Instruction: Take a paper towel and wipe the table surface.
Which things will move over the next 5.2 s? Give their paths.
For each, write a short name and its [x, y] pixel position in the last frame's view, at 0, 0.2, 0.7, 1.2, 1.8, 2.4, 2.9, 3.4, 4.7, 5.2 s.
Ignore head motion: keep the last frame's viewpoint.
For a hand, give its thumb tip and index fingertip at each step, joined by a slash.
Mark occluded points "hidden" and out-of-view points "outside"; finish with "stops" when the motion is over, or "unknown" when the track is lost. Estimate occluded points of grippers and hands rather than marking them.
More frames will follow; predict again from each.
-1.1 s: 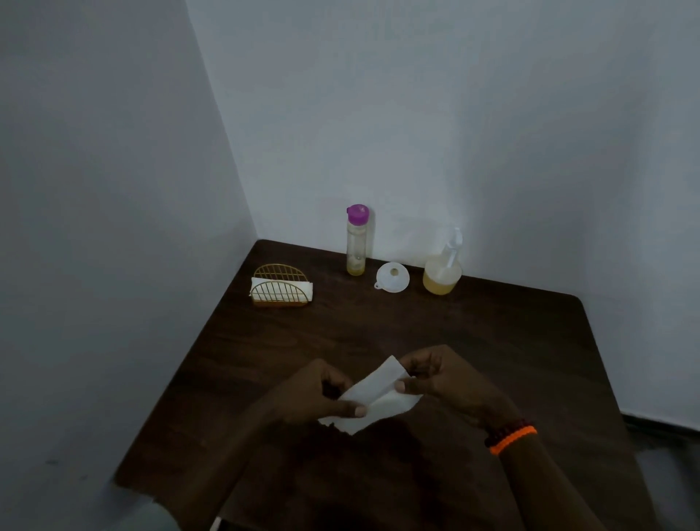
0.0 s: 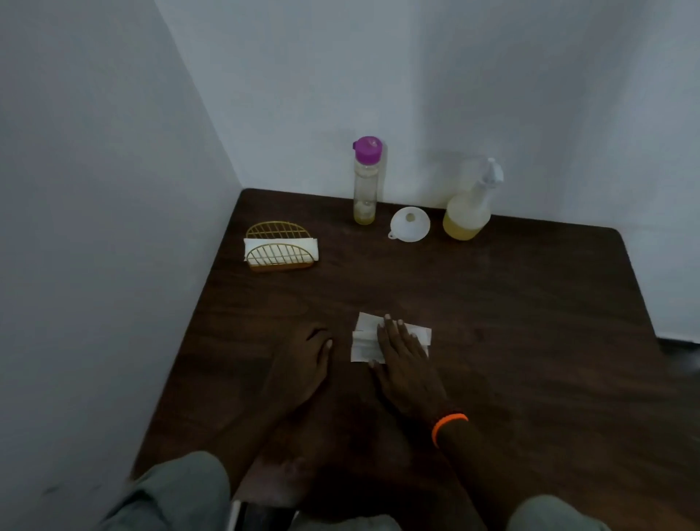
white paper towel: [389, 338] [369, 336] [364, 354] [451, 378] [305, 404] [495, 442] [322, 434] [382, 459] [414, 520] [431, 515]
left hand: [328, 340]/[329, 333] [294, 351]/[295, 335] [306, 369]/[306, 345] [306, 364]/[313, 338] [278, 405]/[262, 375] [309, 408]/[312, 378] [253, 432]/[250, 397] [292, 425]/[297, 391] [353, 487]/[354, 453] outside/[410, 511]
right hand: [374, 357]/[382, 320] [335, 360]/[352, 323] [342, 386]/[353, 342] [411, 400]/[438, 358] [272, 463]/[279, 407] [454, 462]/[487, 417] [272, 498]/[291, 439] [353, 512]/[366, 452] outside/[396, 496] outside/[441, 525]

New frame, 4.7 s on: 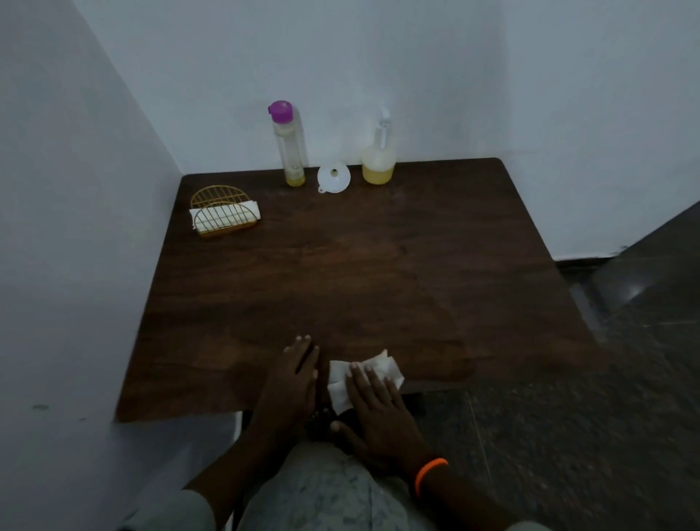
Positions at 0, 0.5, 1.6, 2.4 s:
white paper towel: [365, 379] [382, 380] [443, 335] [585, 252]
left hand: [313, 370]/[313, 351] [368, 401]/[365, 383] [413, 320]/[416, 318] [561, 235]/[558, 234]
right hand: [335, 420]/[349, 368] [398, 413]/[392, 387] [464, 342]/[466, 334] [607, 261]/[604, 260]

